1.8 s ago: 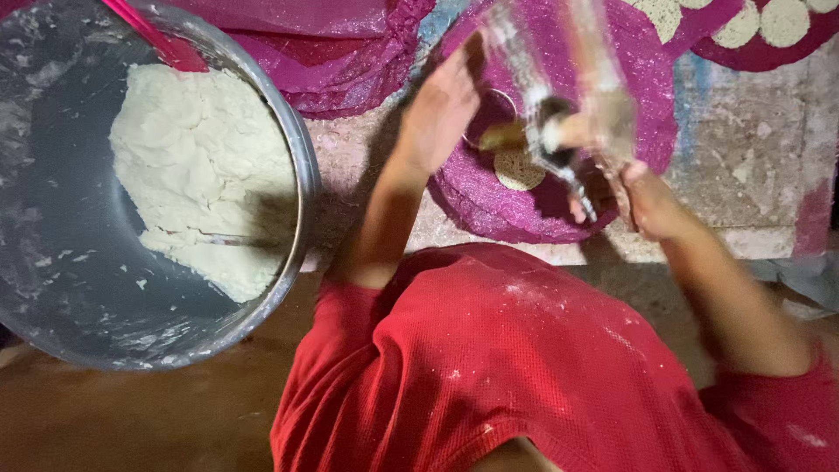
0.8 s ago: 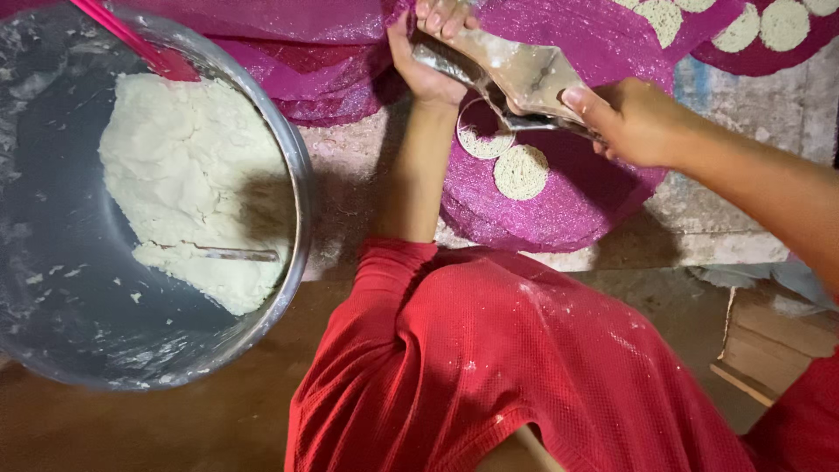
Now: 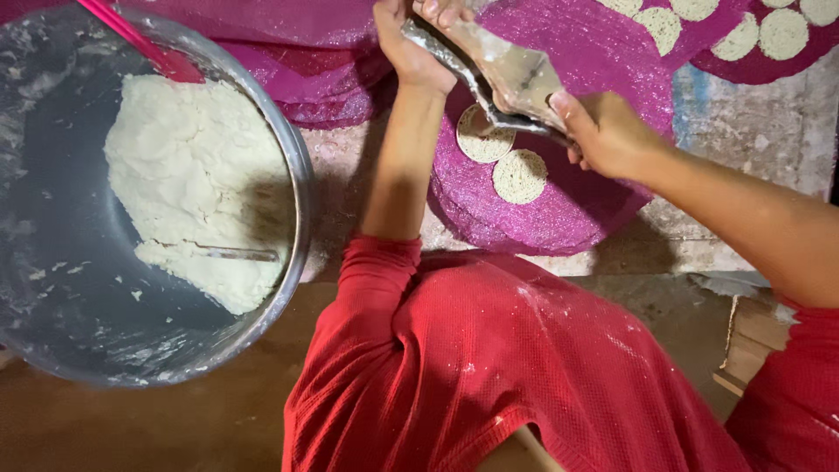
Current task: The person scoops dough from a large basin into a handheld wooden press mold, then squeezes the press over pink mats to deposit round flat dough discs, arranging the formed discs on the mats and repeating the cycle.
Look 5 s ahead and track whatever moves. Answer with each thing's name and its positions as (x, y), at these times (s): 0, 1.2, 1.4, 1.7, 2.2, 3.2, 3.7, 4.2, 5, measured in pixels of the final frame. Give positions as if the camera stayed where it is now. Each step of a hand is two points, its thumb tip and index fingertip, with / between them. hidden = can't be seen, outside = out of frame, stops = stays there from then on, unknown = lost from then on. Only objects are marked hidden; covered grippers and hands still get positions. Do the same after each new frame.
wooden dough press with brass cylinder: (509, 85) (704, 148) (710, 142) (714, 168) (710, 158) (486, 91) (522, 73) (543, 33) (315, 327)
white plastic ring: (485, 132) (485, 120) (498, 59) (491, 59) (487, 110) stops
round pink mat: (551, 127) (551, 127) (551, 127) (548, 119) (550, 105) stops
left hand: outside/(420, 13) (488, 154)/(483, 53) (501, 102)/outside (454, 60)/(441, 22) (465, 158)/(472, 119) (380, 12)/(396, 39) outside (452, 105)/(417, 58) (275, 293)/(280, 267)
right hand: (562, 94)/(571, 139) (725, 209)/(671, 178) (731, 203)/(663, 181) (734, 239)/(689, 185) (727, 214)/(658, 203) (535, 94)/(551, 128) (573, 82)/(589, 117) (575, 85)/(581, 72) (357, 302)/(355, 271)

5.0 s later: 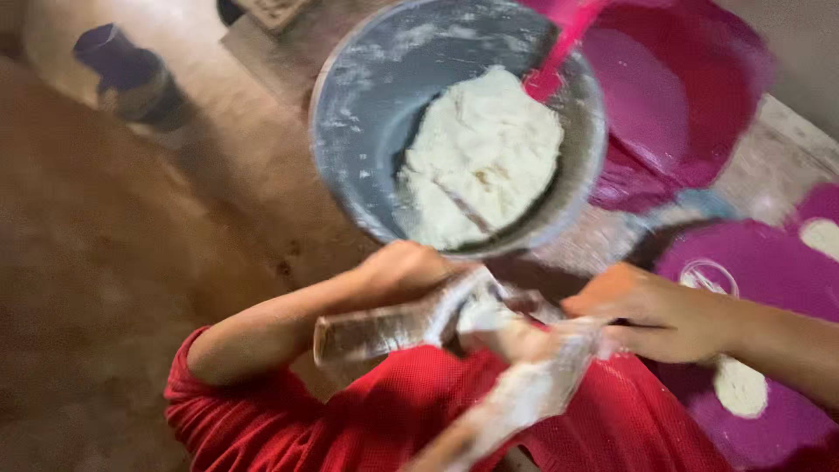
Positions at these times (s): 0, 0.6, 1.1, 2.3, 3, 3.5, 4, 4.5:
wooden dough press with brass cylinder: (492, 334) (362, 147) (355, 154) (473, 159) (414, 134) (415, 127) (415, 126) (678, 374)
flat wooden dough scraper: (463, 207) (463, 207) hidden (491, 165) (504, 143) (464, 127) (480, 164) (493, 196)
left hand: (465, 286)/(477, 273) (386, 171)/(373, 139) (383, 153)/(345, 120) (491, 181)/(485, 135) (441, 142)/(423, 98) (417, 136)/(404, 101) (460, 182)/(462, 165) (633, 381)/(658, 349)
right hand: (599, 350)/(580, 328) (467, 164)/(490, 148) (436, 157)/(430, 155) (524, 182)/(520, 174) (559, 163)/(547, 151) (504, 166)/(494, 134) (530, 159)/(534, 109) outside/(798, 464)

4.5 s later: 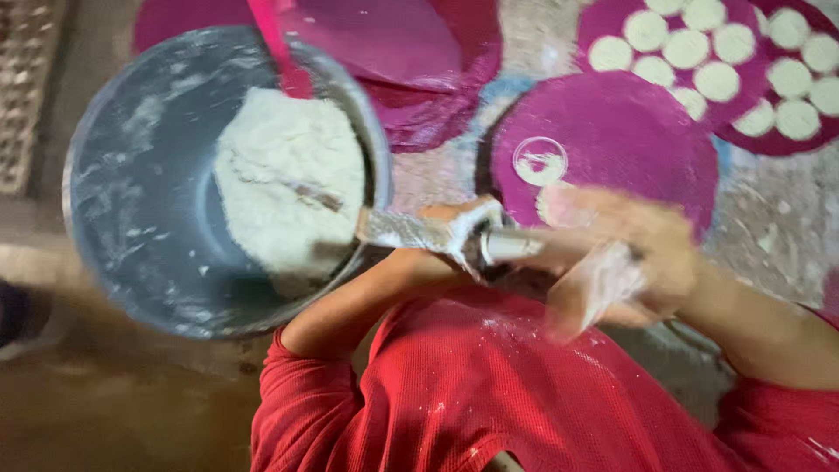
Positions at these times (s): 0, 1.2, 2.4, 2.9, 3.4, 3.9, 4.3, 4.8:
wooden dough press with brass cylinder: (505, 246) (629, 160) (588, 150) (581, 140) (715, 184) (802, 254) (780, 241) (708, 223)
white plastic ring: (540, 161) (540, 161) (540, 161) (540, 161) (542, 175) (567, 126) (567, 126) (538, 180)
round pink mat: (603, 170) (603, 170) (603, 170) (603, 170) (603, 170) (608, 187) (622, 174) (614, 163)
left hand: (498, 269)/(498, 229) (556, 72)/(592, 40) (516, 66)/(533, 68) (502, 47)/(532, 66) (537, 215)/(552, 138) (546, 110)/(544, 96) (518, 200)/(508, 150) (537, 210)/(544, 193)
right hand: (570, 302)/(582, 271) (699, 207)/(672, 242) (627, 182)/(626, 223) (614, 180)/(612, 206) (735, 260)/(693, 228) (787, 332)/(761, 277) (775, 316)/(735, 277) (716, 280)/(665, 265)

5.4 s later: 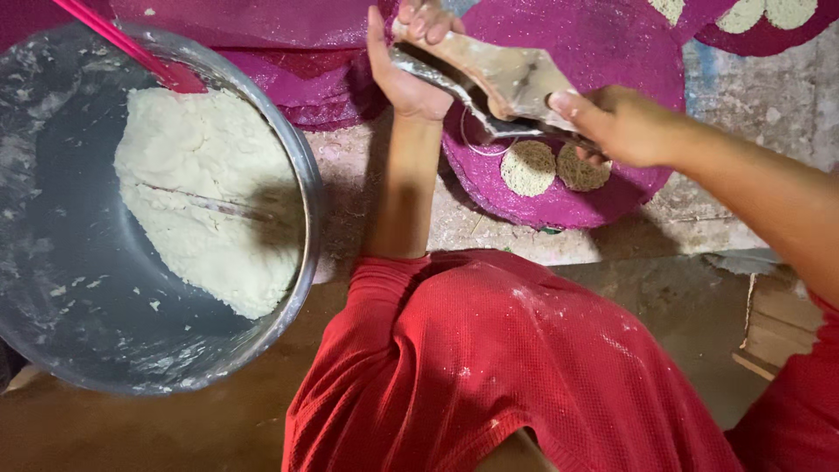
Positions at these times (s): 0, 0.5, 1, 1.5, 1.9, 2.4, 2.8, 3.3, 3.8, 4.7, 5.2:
wooden dough press with brass cylinder: (509, 89) (524, 80) (504, 96) (507, 72) (590, 77) (705, 130) (504, 287) (371, 379) (165, 276) (74, 320) (84, 310)
white plastic ring: (489, 127) (489, 127) (489, 127) (489, 127) (485, 127) (499, 62) (489, 35) stops
flat wooden dough scraper: (214, 203) (214, 203) (214, 203) (214, 203) (214, 203) (214, 203) (214, 203) (214, 203) hidden hidden (239, 241)
left hand: (369, 9)/(403, 23) (413, 10)/(429, 25) (404, 23)/(424, 37) outside/(421, 14) (484, 141)/(479, 62) (505, 111)/(503, 0) (500, 300)/(521, 240) (317, 335)/(321, 336) (205, 302)/(210, 287) (94, 291)/(19, 306) (109, 290)/(31, 296)
right hand: (558, 101)/(576, 142) (568, 92)/(584, 111) (558, 101)/(579, 143) (553, 85)/(573, 118) (647, 109)/(605, 130) (700, 172)/(654, 172) (595, 316)/(622, 249) (438, 367)/(443, 325) (68, 172)/outside (249, 207)/(246, 199) (274, 204)/(269, 192)

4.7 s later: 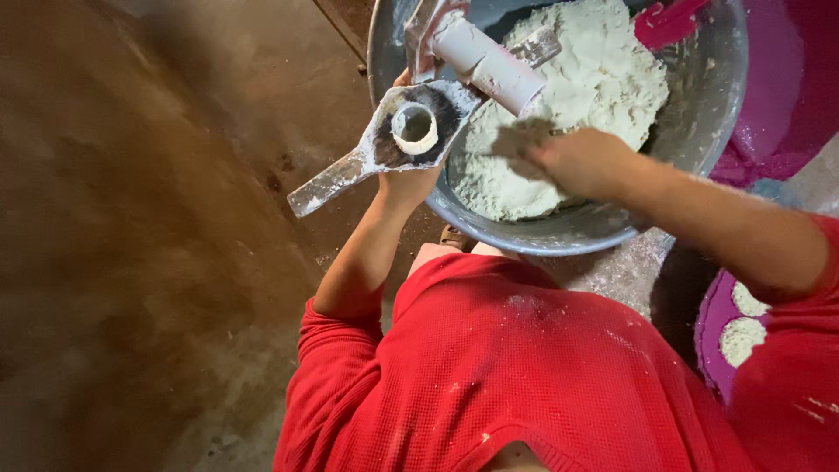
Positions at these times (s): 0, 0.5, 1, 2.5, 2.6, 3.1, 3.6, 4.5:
wooden dough press with brass cylinder: (422, 118) (452, 127) (528, 161) (458, 59) (464, 68) (364, 2) (674, 306) outside
white plastic ring: (784, 269) (784, 269) (784, 269) (784, 269) (784, 269) (784, 269) (784, 269) (787, 296)
flat wooden dough scraper: hidden (573, 209) (556, 185) (505, 141) (546, 93) (483, 150) (463, 216) (463, 216)
left hand: (459, 119)/(422, 70) (476, 135)/(458, 83) (535, 184)/(546, 130) (479, 52)/(464, 5) (481, 73)/(478, 39) (401, 39)/(408, 18) (618, 321)/(651, 289) (831, 335)/outside
right hand: (547, 176)/(544, 167) (639, 225)/(620, 204) (618, 205)/(605, 186) (565, 190)/(549, 147) (587, 155)/(575, 113) (537, 187)/(519, 152) (788, 421)/outside outside

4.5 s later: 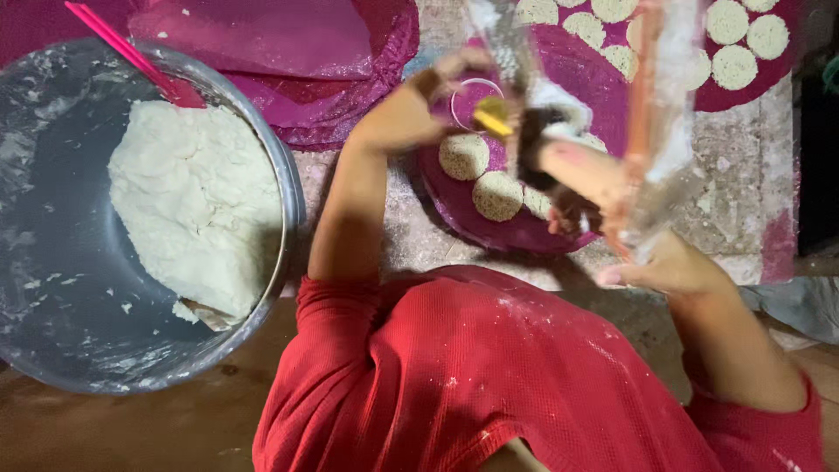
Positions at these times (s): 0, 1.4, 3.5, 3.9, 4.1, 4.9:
wooden dough press with brass cylinder: (570, 155) (488, 200) (471, 111) (463, 103) (506, 127) (617, 179)
white plastic ring: (477, 105) (450, 150) stops
left hand: (481, 121)/(492, 62) (360, 95)/(427, 29) unknown
right hand: (588, 281)/(585, 166) (568, 255)/(540, 239) (513, 123)/(528, 166) (509, 127)/(516, 162) (533, 181)/(532, 191) (639, 246)/(598, 211)

